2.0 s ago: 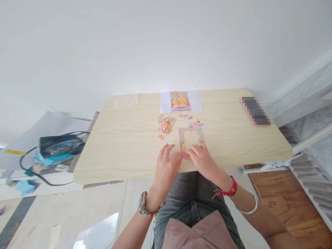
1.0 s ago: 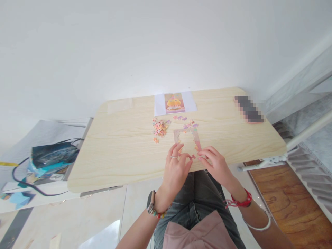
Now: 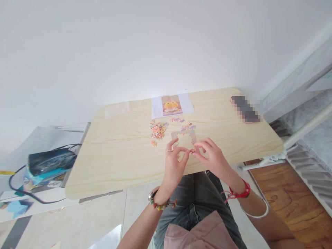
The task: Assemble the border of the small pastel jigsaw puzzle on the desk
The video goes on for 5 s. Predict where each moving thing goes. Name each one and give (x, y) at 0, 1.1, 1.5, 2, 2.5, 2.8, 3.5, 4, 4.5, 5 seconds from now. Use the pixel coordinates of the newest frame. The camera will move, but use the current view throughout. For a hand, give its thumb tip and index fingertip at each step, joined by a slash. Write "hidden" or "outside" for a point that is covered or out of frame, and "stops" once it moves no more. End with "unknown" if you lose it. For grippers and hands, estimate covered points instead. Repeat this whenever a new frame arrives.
small pink jigsaw piece: (192, 151) (199, 157) stops
left hand: (188, 151)/(190, 153) (195, 159)/(196, 158) (195, 158)/(197, 157) (197, 157)/(198, 155) (197, 158)/(198, 153) (182, 154)/(181, 145) (173, 154)/(173, 145) (171, 153)/(172, 144) (172, 145)/(173, 135) (172, 145)/(174, 136)
right hand: (195, 153)/(193, 148) (202, 158)/(198, 156) (202, 158)/(199, 158) (202, 158)/(200, 159) (201, 157)/(195, 145) (199, 154)/(192, 141) (199, 156)/(192, 143) (199, 155)/(191, 142) (194, 141)/(188, 133) (193, 141)/(188, 134)

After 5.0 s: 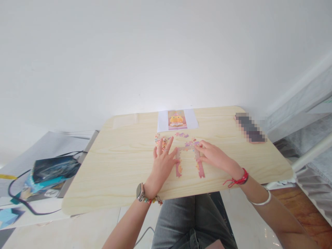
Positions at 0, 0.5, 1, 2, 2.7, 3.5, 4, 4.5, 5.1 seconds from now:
left hand: (176, 160)/(179, 151) (176, 160)/(178, 151) (172, 159)/(172, 148) (170, 162)/(167, 150) (170, 163)/(168, 151) (172, 163)/(170, 152) stops
right hand: (198, 158)/(193, 150) (198, 159)/(192, 149) (204, 148)/(198, 144) (189, 137)/(187, 137) (188, 137)/(188, 138) (177, 136)/(175, 136) (178, 141)/(177, 141) (193, 135)/(192, 136) (195, 139)/(194, 139)

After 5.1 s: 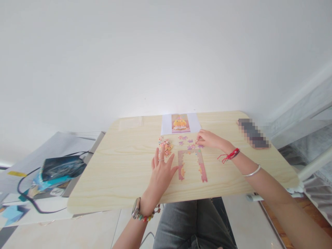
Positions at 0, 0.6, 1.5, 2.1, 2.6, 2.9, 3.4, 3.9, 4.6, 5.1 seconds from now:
small pink jigsaw piece: (197, 142) (199, 141) (190, 168) (186, 179) (184, 178) (183, 179) stops
left hand: (175, 167)/(174, 156) (176, 166)/(175, 157) (186, 168)/(188, 171) (181, 177)/(182, 177) (178, 180)/(179, 177) (177, 181)/(180, 178) (178, 184)/(180, 181) (178, 183)/(181, 180) stops
right hand: (197, 143)/(197, 143) (199, 143)/(200, 142) (197, 169)/(192, 167) (189, 180)/(190, 180) (186, 178)/(186, 179) (187, 179)/(187, 181) (185, 182)/(186, 184) stops

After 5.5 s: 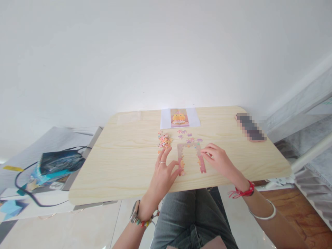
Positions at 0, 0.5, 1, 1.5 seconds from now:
right hand: (204, 153)/(200, 156) (200, 140)/(197, 140) (195, 137)/(194, 139) (192, 147)/(191, 147)

